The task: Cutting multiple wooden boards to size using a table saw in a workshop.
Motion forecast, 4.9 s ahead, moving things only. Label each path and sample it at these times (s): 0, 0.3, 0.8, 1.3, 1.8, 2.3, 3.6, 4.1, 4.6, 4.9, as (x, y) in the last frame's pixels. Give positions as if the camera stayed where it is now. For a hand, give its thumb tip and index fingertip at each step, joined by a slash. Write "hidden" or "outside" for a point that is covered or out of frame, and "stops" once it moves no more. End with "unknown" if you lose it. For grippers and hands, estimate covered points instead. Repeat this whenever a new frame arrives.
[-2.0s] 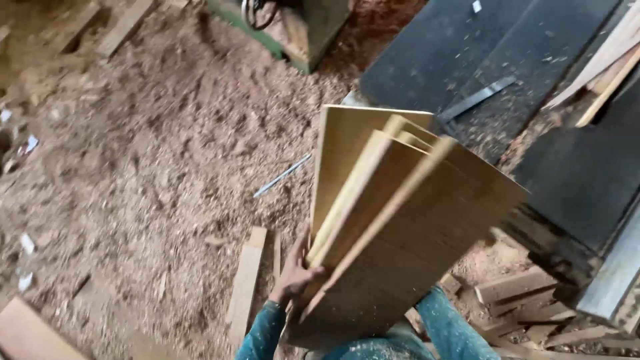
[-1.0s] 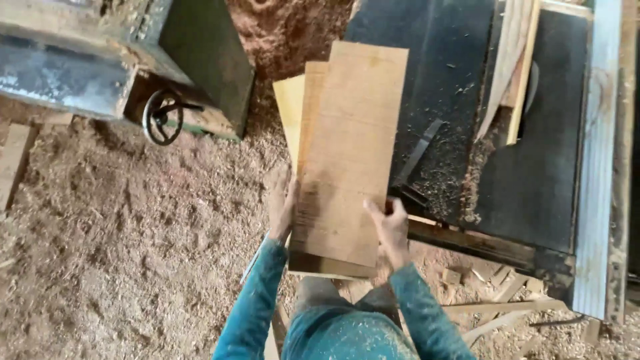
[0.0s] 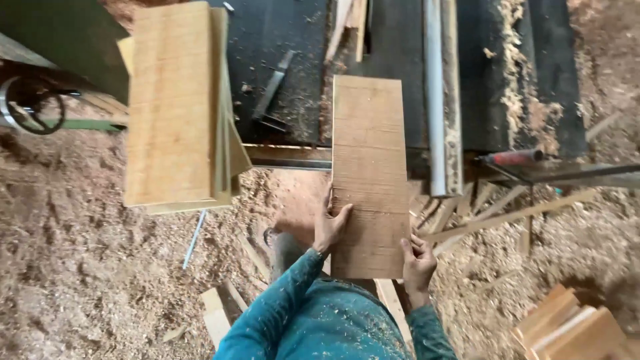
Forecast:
tan wooden board: (369, 176) (396, 163) (402, 133) (399, 106) (395, 85) (394, 67) (396, 26) (393, 18) (391, 2) outside
left hand: (352, 203)/(324, 177) (379, 270)/(373, 210) (368, 228)/(379, 192) (372, 203)/(379, 163) (373, 176)/(380, 140) (267, 137)/(260, 115) (183, 87)/(147, 88) stops
right hand: (404, 236)/(412, 231) (426, 227)/(433, 232) (414, 222)/(429, 209) (405, 199)/(402, 164) (404, 175)/(402, 141) (404, 156)/(405, 118) (396, 115)/(405, 78) (395, 101)/(405, 66) (399, 89)/(405, 54) (397, 77)/(402, 42)

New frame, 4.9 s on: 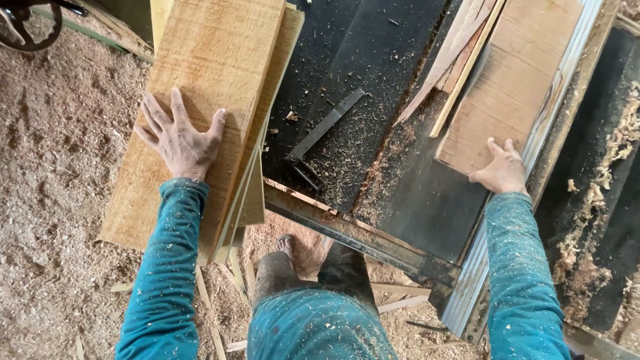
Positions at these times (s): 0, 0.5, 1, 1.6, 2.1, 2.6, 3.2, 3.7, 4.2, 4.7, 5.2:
tan wooden board: (509, 85) (517, 64) (532, 42) (553, 8) outside hidden hidden hidden hidden hidden hidden
orange-brown wooden board: (195, 115) (195, 115) (195, 115) (195, 115) (195, 115) (195, 115) (214, 119) (266, 168) (389, 291) (422, 258) (446, 219)
left hand: (223, 110)/(173, 87) (219, 106)/(173, 88) (214, 80)/(161, 69) (216, 78)/(164, 67) (221, 77)/(166, 65) (209, 80)/(151, 59) (149, 214)/(127, 198) (196, 296)/(211, 276) (372, 330)/(366, 308) outside/(369, 323) (377, 304)/(393, 266)
right hand: (467, 178)/(491, 139) (479, 159)/(501, 116) (490, 137)/(512, 96) (503, 107)/(526, 66) (529, 50)/(549, 25) outside (223, 236)/(240, 212) (318, 262)/(321, 260) outside outside (412, 340)/(442, 335)

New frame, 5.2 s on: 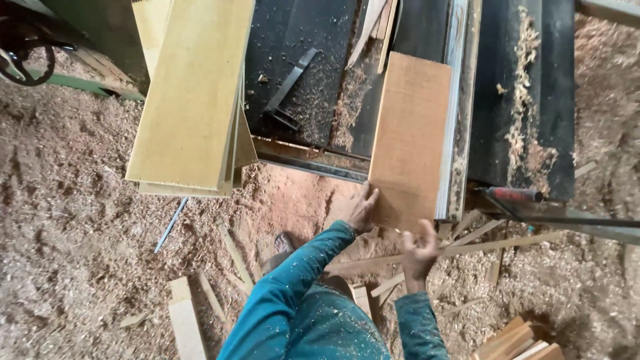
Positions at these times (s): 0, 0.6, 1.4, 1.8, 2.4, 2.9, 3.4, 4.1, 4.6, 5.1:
orange-brown wooden board: (410, 142) (409, 122) (412, 99) (417, 82) (422, 61) (430, 40) (429, 29) outside outside outside
left hand: (373, 228)/(378, 191) (375, 207)/(381, 173) (384, 170)/(387, 144) (351, 128)/(349, 97) (209, 69)/(170, 64) (215, 67)/(171, 63) (216, 68)/(172, 65) (195, 62)/(158, 61) (196, 62)/(160, 60) (197, 58)/(161, 56)
right hand: (405, 232)/(429, 221) (401, 211)/(407, 173) (402, 180)/(414, 139) (410, 166)/(419, 127) (414, 142)/(425, 106) (421, 118)/(428, 80) (424, 97)/(431, 60) (426, 58)/(434, 24) (430, 38)/(437, 4) (434, 8)/outside

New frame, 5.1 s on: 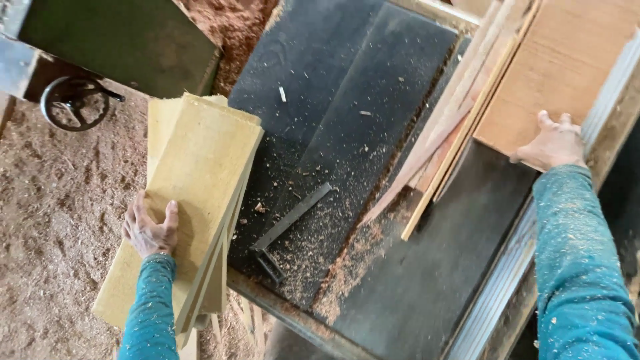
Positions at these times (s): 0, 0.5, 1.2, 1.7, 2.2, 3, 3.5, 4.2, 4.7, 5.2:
yellow wooden board: (182, 210) (182, 210) (211, 207) (270, 302) outside (418, 306) (431, 282) (455, 247) (466, 222) (470, 209)
left hand: (170, 202)/(139, 189) (175, 200)/(145, 194) (129, 315)/(114, 303) outside outside outside outside/(372, 341) (187, 235)/(152, 219) (178, 233)/(148, 219) (173, 233)/(145, 216)
right hand: (509, 158)/(539, 117) (498, 89)/(517, 63) (185, 326)/(200, 315) outside outside outside outside/(398, 353) (394, 358)/(426, 317) (413, 329)/(444, 286) (420, 307)/(446, 262)

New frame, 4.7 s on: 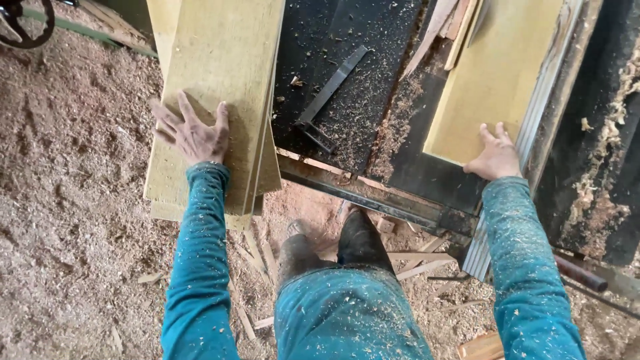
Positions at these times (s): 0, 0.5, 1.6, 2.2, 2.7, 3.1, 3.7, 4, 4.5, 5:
yellow wooden board: (490, 70) (501, 40) outside outside hidden hidden hidden hidden hidden hidden
pale yellow wooden board: (216, 95) (216, 95) (216, 95) (216, 95) (216, 95) (226, 86) (287, 118) (395, 205) (453, 184) (459, 160)
left hand: (220, 101)/(176, 93) (215, 100)/(172, 90) (201, 82)/(158, 82) (201, 87)/(161, 83) (206, 87)/(157, 84) (186, 196)/(159, 190) (266, 277)/(233, 245) (338, 328)/(347, 275) (383, 272)/(407, 242) (399, 241)/(418, 206)
right hand: (459, 172)/(482, 127) (474, 136)/(492, 89) (498, 64)/(519, 14) outside outside (264, 208)/(268, 190) (318, 217)/(328, 215) (409, 295)/(403, 306) (452, 287)/(463, 284) (423, 254)/(444, 215)

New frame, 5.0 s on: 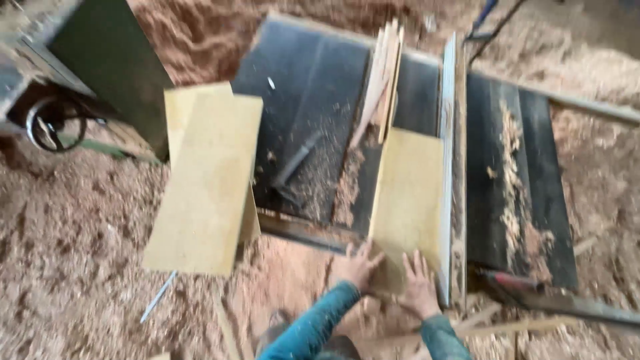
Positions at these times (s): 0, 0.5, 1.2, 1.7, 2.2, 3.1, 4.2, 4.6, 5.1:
pale yellow wooden board: (408, 210) (408, 187) (413, 166) (417, 144) (417, 126) (419, 87) hidden hidden hidden
pale yellow wooden board: (205, 185) (205, 185) (205, 185) (205, 185) (205, 185) (205, 185) (205, 185) (222, 177) (219, 176)
left hand: (372, 286)/(382, 250) (376, 269)/(386, 234) (253, 175)/(228, 161) (212, 169)/(183, 167) (211, 169)/(182, 166) (204, 170)/(180, 167) (207, 167)/(179, 166) (190, 226)/(161, 222) (207, 264)/(179, 238)
right hand: (394, 294)/(403, 252) (403, 273)/(404, 234) (406, 243)/(411, 205) (409, 217)/(416, 183) (409, 189)/(416, 157) (414, 139)/(418, 110) (447, 27)/(449, 23) (291, 224)/(285, 209) (241, 234)/(244, 238)

